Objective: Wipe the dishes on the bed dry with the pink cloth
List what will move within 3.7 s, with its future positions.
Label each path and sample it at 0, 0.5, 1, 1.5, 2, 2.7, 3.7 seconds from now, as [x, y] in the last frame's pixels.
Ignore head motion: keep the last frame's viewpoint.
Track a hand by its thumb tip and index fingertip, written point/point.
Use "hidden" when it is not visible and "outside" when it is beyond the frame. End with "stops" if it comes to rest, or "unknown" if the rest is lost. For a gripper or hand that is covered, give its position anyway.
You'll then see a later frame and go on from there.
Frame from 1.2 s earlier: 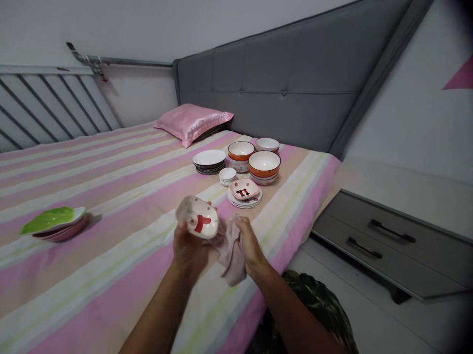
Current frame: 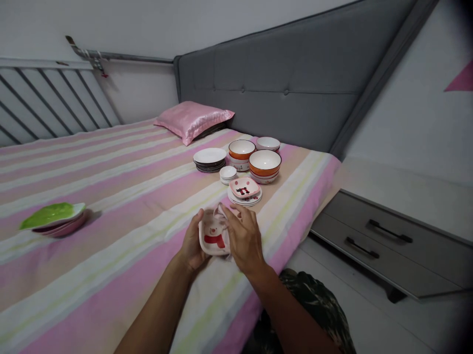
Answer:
small square white bowl with cartoon print: [214, 232] [214, 234] [214, 229] [217, 230] [220, 240] [223, 235] hidden
pink cloth: [225, 221] [220, 235] [221, 240] [220, 247] [226, 247] [228, 247] [221, 257]
left hand: [206, 211]/[222, 211] [210, 214]/[222, 215] [205, 218]/[220, 217] [204, 213]/[222, 219] [216, 220]/[227, 219] [219, 231]/[229, 217] unknown
right hand: [231, 221]/[222, 206] [226, 230]/[215, 218] [216, 240]/[207, 232] [211, 242]/[203, 239] [228, 223]/[222, 219] [234, 219]/[234, 205] [211, 239]/[198, 231]

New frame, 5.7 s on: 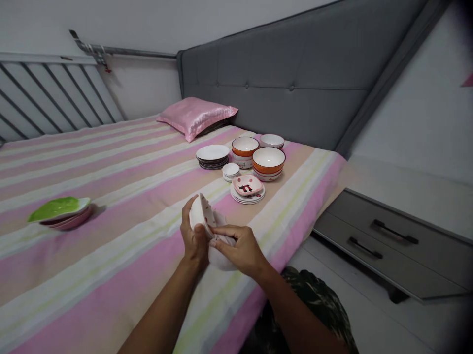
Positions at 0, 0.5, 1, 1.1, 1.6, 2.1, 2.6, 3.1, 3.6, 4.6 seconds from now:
pink cloth: [221, 252] [227, 253] [227, 251] [227, 251] [228, 251] [227, 253] [227, 252] [225, 238] [225, 248] [223, 250]
right hand: [211, 243]/[207, 228] [217, 238]/[211, 227] [220, 233]/[212, 225] [220, 233]/[212, 224] [220, 231]/[213, 223] [220, 230]/[214, 223] [220, 230]/[211, 230] [216, 235]/[212, 218] [221, 227]/[214, 213] [223, 231]/[220, 235]

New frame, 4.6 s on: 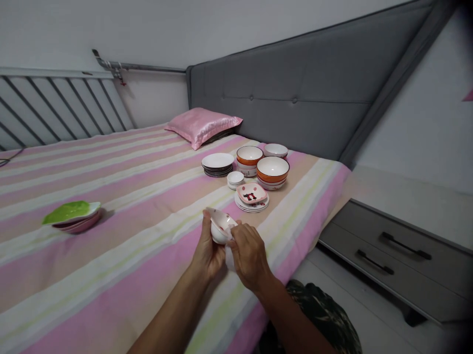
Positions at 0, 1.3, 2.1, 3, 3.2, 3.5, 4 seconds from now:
small square white bowl with cartoon print: [221, 226] [233, 227] [223, 239] [227, 236] [229, 240] [226, 245] [223, 252]
pink cloth: [231, 258] [238, 264] [236, 269] [236, 267] [239, 269] [239, 274] [238, 264]
left hand: [208, 212]/[228, 217] [244, 235]/[222, 205] [208, 211]/[211, 235] [207, 211]/[216, 219] [208, 212]/[216, 232] [211, 211]/[212, 240] [222, 217]/[213, 242]
right hand: [231, 239]/[227, 242] [247, 234]/[242, 243] [247, 228]/[237, 235] [254, 220]/[241, 221] [255, 221]/[240, 224] [244, 226]/[242, 243] [240, 224]/[229, 232]

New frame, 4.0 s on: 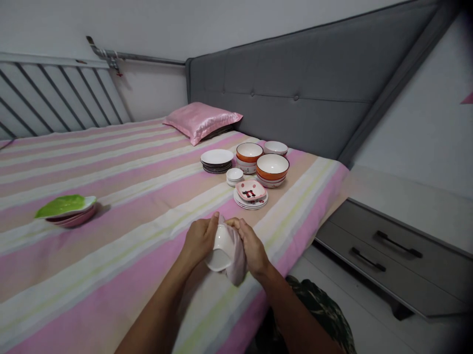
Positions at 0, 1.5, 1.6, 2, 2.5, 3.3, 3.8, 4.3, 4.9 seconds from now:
small square white bowl with cartoon print: [221, 248] [227, 228] [223, 232] [224, 240] [227, 251] [223, 237] [216, 230] [225, 234] [218, 232]
pink cloth: [236, 260] [238, 254] [238, 255] [237, 266] [237, 271] [235, 263] [227, 265] [235, 262] [232, 259]
left hand: [220, 213]/[211, 238] [215, 209]/[224, 219] unknown
right hand: [240, 220]/[227, 228] [252, 216]/[244, 227] [250, 219]/[243, 231] [242, 224]/[240, 241] [233, 229]/[234, 243] [251, 220]/[239, 235] [248, 227]/[228, 230] [249, 209]/[233, 223] [241, 215]/[225, 224]

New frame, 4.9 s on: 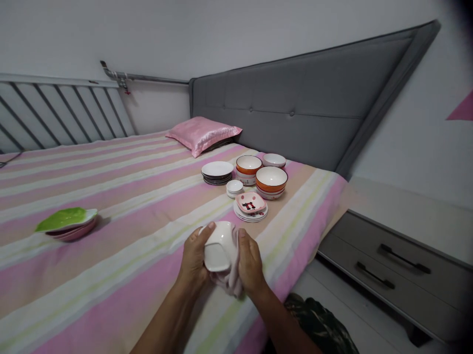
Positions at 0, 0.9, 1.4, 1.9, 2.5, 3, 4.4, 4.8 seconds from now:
small square white bowl with cartoon print: [220, 247] [219, 234] [219, 236] [218, 234] [221, 238] [223, 245] [219, 231] [233, 236]
pink cloth: [233, 275] [230, 265] [231, 273] [236, 268] [236, 276] [237, 285] [230, 300] [235, 283]
left hand: [217, 224]/[213, 229] [210, 221]/[218, 221] [222, 235]/[215, 224] [220, 230]/[215, 224] [229, 239]/[216, 228] [231, 253]/[217, 237] [203, 225]/[216, 222] [224, 229]/[229, 224]
right hand: [242, 230]/[226, 239] [239, 234]/[226, 229] [237, 238]/[233, 222] [256, 225]/[239, 221] [245, 227]/[244, 227] [239, 231]/[237, 237] [232, 242]/[223, 248] [253, 225]/[238, 226]

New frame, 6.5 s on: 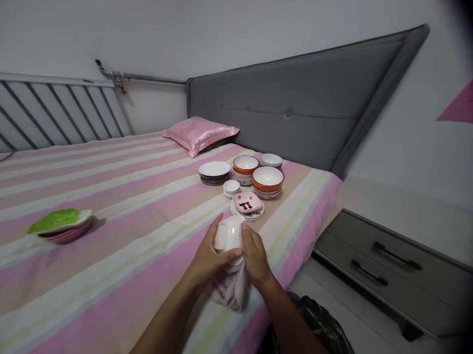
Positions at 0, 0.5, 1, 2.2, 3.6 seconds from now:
small square white bowl with cartoon print: [230, 241] [227, 230] [231, 234] [221, 239] [211, 221]
pink cloth: [231, 287] [234, 279] [233, 276] [223, 264] [214, 249]
left hand: [242, 247]/[223, 215] [239, 242]/[213, 209] [232, 242]/[234, 227] [232, 243]/[231, 239] [198, 219]/[213, 211]
right hand: [244, 223]/[230, 233] [247, 222]/[235, 220] [260, 219]/[249, 217] [221, 243]/[208, 227] [207, 264]/[214, 234]

